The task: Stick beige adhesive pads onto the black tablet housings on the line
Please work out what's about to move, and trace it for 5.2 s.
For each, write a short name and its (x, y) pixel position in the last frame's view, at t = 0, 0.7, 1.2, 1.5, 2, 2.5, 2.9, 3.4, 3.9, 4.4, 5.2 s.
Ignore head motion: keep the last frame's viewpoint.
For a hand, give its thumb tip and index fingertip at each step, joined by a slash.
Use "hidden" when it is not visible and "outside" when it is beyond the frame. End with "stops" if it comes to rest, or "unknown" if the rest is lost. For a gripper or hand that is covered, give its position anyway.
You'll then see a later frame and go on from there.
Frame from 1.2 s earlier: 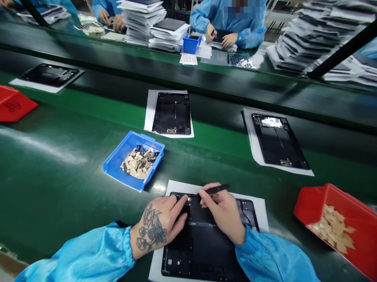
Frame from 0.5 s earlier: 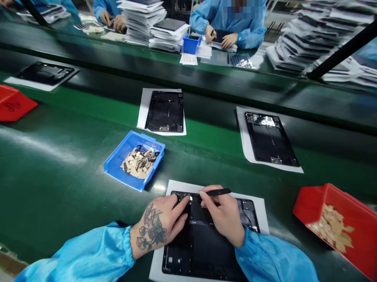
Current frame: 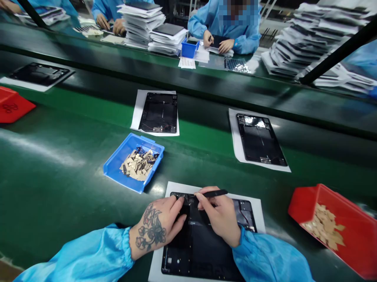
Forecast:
black tweezers: (212, 193) (220, 192) (195, 194) (193, 195) (195, 193) (196, 194) (222, 190) (217, 197) (213, 196) (214, 192) (213, 189)
right hand: (199, 193)/(198, 194) (206, 190)/(202, 194) (190, 195)/(194, 203) (190, 196)/(192, 203) (190, 193)/(195, 202) (194, 193)/(194, 200) (209, 183)/(205, 194) (203, 193)/(199, 187) (201, 196)/(202, 194) (202, 191)/(203, 190) (202, 189)/(204, 187)

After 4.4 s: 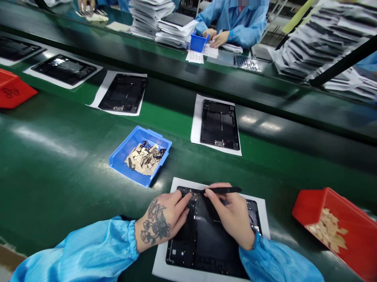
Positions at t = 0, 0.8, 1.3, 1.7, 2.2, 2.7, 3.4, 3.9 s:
black tweezers: (220, 190) (220, 188) (219, 190) (215, 192) (222, 190) (210, 203) (221, 187) (222, 187)
right hand: (208, 189)/(209, 188) (208, 188)/(210, 186) (208, 189)/(209, 188) (206, 190)/(205, 189) (212, 189)/(212, 187) (199, 200)/(198, 200) (211, 185)/(213, 186) (212, 185)/(213, 187)

